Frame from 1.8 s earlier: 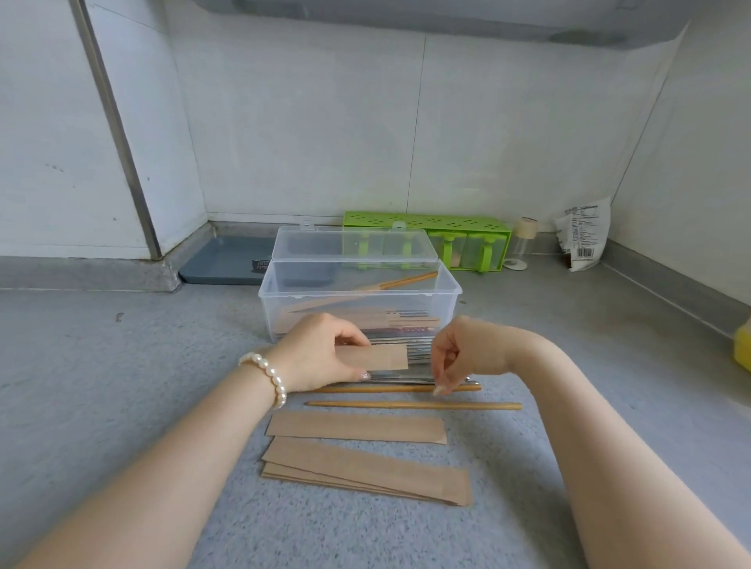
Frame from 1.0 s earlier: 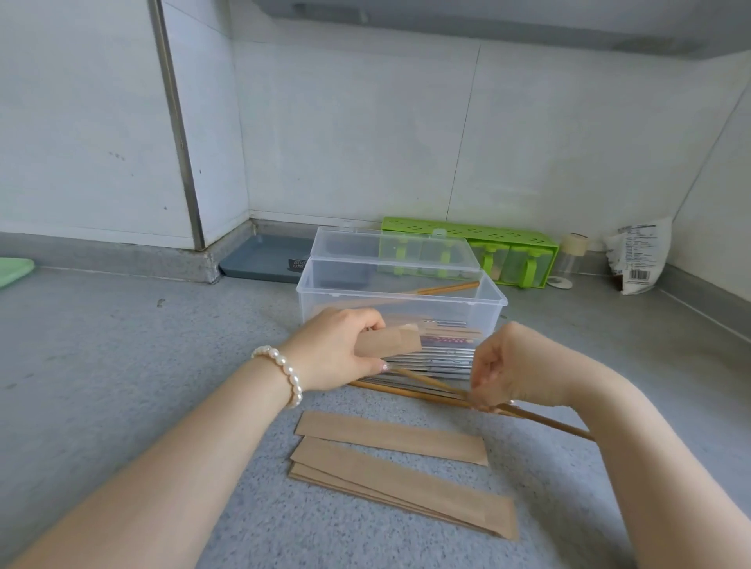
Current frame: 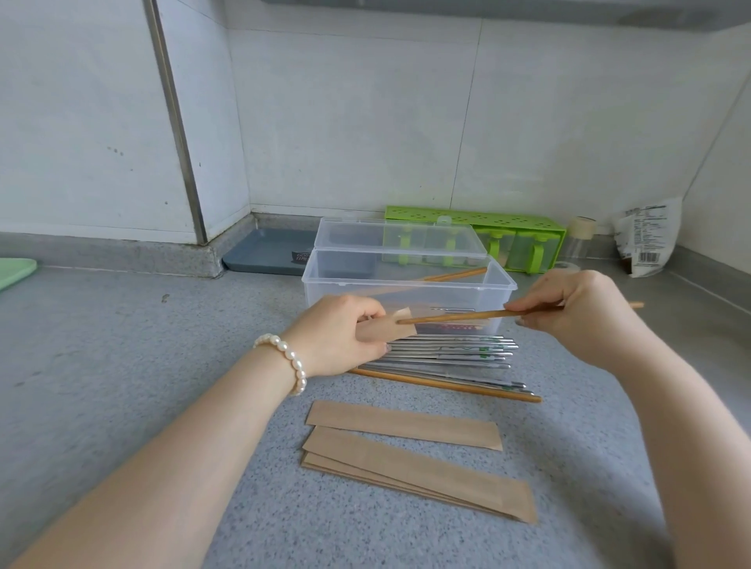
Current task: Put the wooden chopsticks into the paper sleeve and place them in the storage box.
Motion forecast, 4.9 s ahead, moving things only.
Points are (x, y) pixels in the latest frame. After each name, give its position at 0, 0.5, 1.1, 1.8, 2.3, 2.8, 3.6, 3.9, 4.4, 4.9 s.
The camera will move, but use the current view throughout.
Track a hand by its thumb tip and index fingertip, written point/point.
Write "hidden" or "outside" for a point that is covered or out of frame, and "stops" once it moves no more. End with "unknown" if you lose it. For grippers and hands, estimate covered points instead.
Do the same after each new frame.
wooden chopstick: (514, 313) (477, 335) (425, 321) (373, 350) (358, 324) (365, 331) (339, 342) (338, 342) (361, 357) (363, 343)
wooden chopstick: (444, 385) (444, 385) (444, 385) (444, 385) (444, 385) (421, 375) (455, 313) (467, 337) (450, 349) (410, 332)
brown paper sleeve: (347, 337) (357, 351) (344, 339) (354, 350) (332, 330) (339, 337) (311, 346) (310, 348) (332, 359) (333, 352)
left hand: (393, 345)/(391, 332) (400, 333)/(397, 347) (383, 316)/(385, 331) (395, 329)/(395, 344) (368, 306)/(371, 320) (387, 320)/(382, 330) (368, 341)/(362, 341) (361, 349)/(353, 350) (384, 364)/(379, 362) (383, 350)/(376, 350)
right hand: (514, 320)/(501, 300) (479, 338)/(463, 327) (530, 271)/(522, 290) (473, 328)/(460, 316) (456, 377)/(471, 372) (459, 378)/(468, 377) (504, 315)/(501, 323) (501, 330)/(510, 342) (473, 346)/(478, 349) (510, 274)/(500, 292)

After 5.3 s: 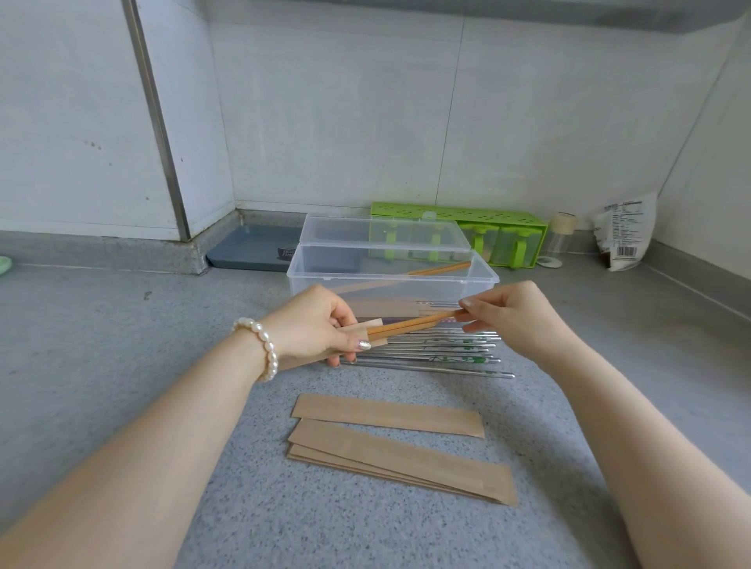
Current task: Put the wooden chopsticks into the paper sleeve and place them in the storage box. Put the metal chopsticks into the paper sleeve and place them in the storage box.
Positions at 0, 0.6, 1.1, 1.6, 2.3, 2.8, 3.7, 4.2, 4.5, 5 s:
wooden chopstick: (347, 338) (346, 344) (380, 296) (441, 252) hidden hidden hidden hidden hidden hidden
wooden chopstick: (367, 332) (347, 340) (380, 291) (441, 248) hidden hidden hidden hidden hidden hidden
brown paper sleeve: (318, 346) (320, 351) (348, 297) (403, 245) (368, 308) (368, 308) hidden hidden hidden hidden
brown paper sleeve: (387, 414) (387, 414) (387, 414) (387, 414) (387, 414) (387, 414) (388, 413) (370, 373) (378, 345) (370, 361)
metal chopstick: (419, 370) (419, 370) (419, 370) (419, 370) (419, 370) (418, 369) (418, 311) (468, 266) (462, 266) (447, 274)
left hand: (368, 344)/(362, 345) (371, 348)/(367, 348) (368, 280)/(351, 268) (336, 280)/(335, 263) (323, 274)/(328, 276) (408, 385)/(390, 371) (423, 425)/(422, 390) (413, 360)/(400, 359) (386, 348)/(395, 342) (431, 377)/(429, 348)
right hand: (464, 298)/(455, 310) (441, 320)/(423, 310) (477, 282)/(474, 283) (524, 244)/(532, 252) (475, 247)/(475, 247) (458, 368)/(467, 363) (467, 327)/(472, 334) (454, 298)/(461, 334) (435, 344)/(466, 322) (431, 364)/(459, 327)

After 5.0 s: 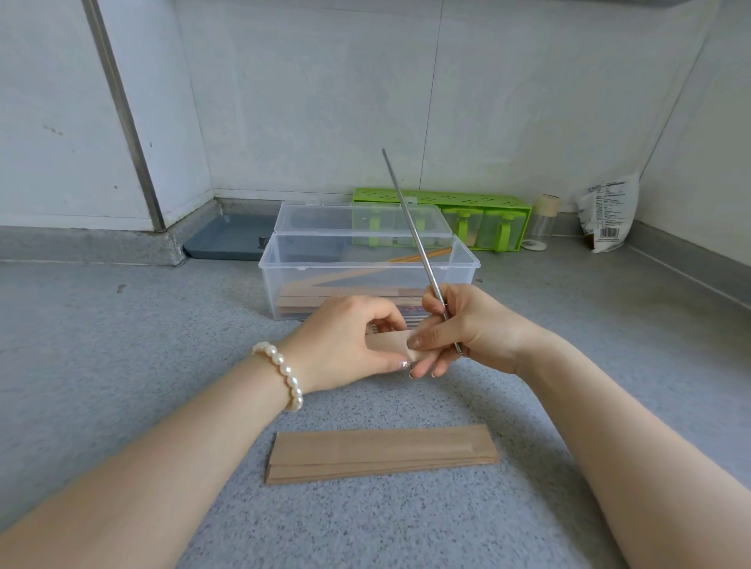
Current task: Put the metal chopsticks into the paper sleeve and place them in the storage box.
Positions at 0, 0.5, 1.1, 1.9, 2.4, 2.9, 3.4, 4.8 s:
brown paper sleeve: (350, 347) (345, 342) (344, 345) (344, 342) (309, 326) (301, 318) (321, 345) (311, 343)
metal chopstick: (424, 256) (428, 244) (432, 241) (432, 245) (433, 286) (448, 292) (407, 320) (335, 335)
left hand: (411, 362)/(409, 332) (408, 355)/(411, 332) (417, 367)/(416, 329) (413, 349)/(413, 327) (370, 325)/(367, 301) (362, 313)/(358, 287) (370, 329)/(372, 319) (363, 323)/(356, 324)
right hand: (411, 348)/(439, 310) (409, 345)/(440, 305) (406, 340)/(442, 304) (411, 341)/(445, 304) (478, 268)/(489, 304) (509, 277)/(521, 290) (488, 286)/(502, 299) (430, 358)/(439, 350)

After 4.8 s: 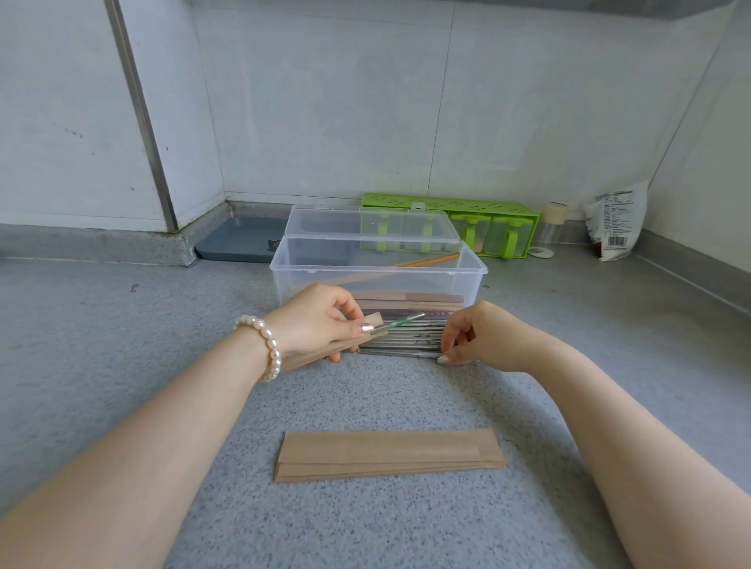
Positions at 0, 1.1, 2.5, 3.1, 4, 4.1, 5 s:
brown paper sleeve: (319, 345) (321, 343) (322, 342) (334, 341) (367, 271) (352, 292) (352, 292)
metal chopstick: (343, 338) (346, 335) (349, 332) (361, 328) (394, 270) (380, 298) (380, 298)
metal chopstick: (401, 354) (464, 298) (354, 329) (361, 323) (395, 267) (380, 294) (380, 294)
left hand: (370, 326)/(364, 326) (364, 345)/(365, 327) (369, 341)/(371, 326) (389, 335)/(383, 314) (338, 283)/(341, 253) (340, 287)/(341, 251) (402, 455)/(401, 398)
right hand: (436, 362)/(445, 355) (514, 239)/(513, 260) (431, 291)/(421, 303) (444, 288)/(443, 287) (470, 241)/(467, 270) (463, 242)/(465, 285) (445, 348)/(456, 341)

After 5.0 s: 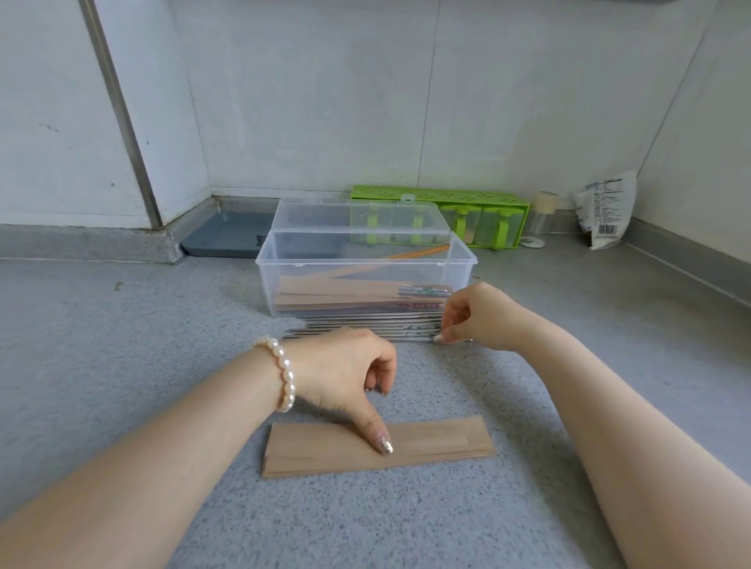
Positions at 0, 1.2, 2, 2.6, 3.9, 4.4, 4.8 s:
brown paper sleeve: (378, 441) (363, 403) (336, 364) (324, 348) (332, 342) (320, 360) (322, 357)
stack of brown paper sleeves: (378, 451) (363, 409) stops
metal chopstick: (381, 338) (401, 282) (460, 279) (488, 272) (475, 278) (385, 325) (356, 345)
left hand: (392, 447)/(391, 391) (411, 406)/(403, 377) (369, 333)/(387, 321) (378, 337)/(369, 329) (389, 338)/(379, 329) (380, 314)/(376, 335) (381, 318)/(375, 339)
right hand: (436, 340)/(446, 332) (475, 237)/(465, 246) (545, 228)/(527, 247) (571, 220)/(544, 242) (549, 226)/(528, 248) (459, 268)/(449, 280) (441, 315)/(418, 316)

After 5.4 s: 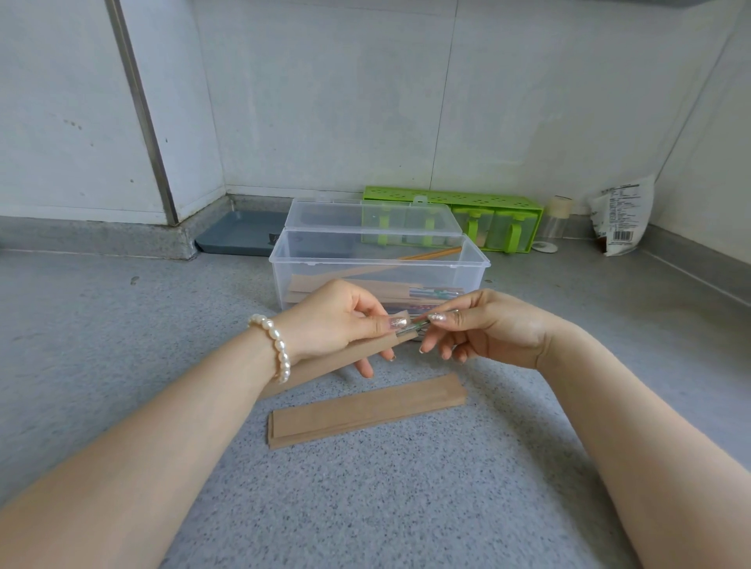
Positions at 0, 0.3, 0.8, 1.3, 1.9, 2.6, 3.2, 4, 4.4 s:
brown paper sleeve: (340, 355) (344, 352) (330, 320) (332, 328) (332, 340) (330, 345) (335, 351) (337, 339) (361, 290)
metal chopstick: (371, 340) (373, 339) (358, 303) (364, 315) (365, 332) (364, 335) (368, 338) (371, 329) (387, 287)
metal chopstick: hidden hidden hidden (399, 339) (417, 255) (490, 286) (373, 329) (371, 322) (387, 281)
left hand: (399, 321)/(393, 337) (385, 328)/(380, 334) (360, 290)/(358, 303) (367, 329)/(359, 321) (368, 347)/(364, 340) (367, 349)/(364, 344) (380, 349)/(373, 343) (378, 343)/(372, 326) (365, 242)/(327, 212)
right hand: (433, 324)/(419, 329) (445, 312)/(433, 330) (450, 296)/(461, 300) (443, 346)/(452, 340) (492, 247)/(492, 252) (577, 234)/(554, 256) (438, 296)/(418, 307) (462, 266)/(452, 280) (472, 264)/(466, 266)

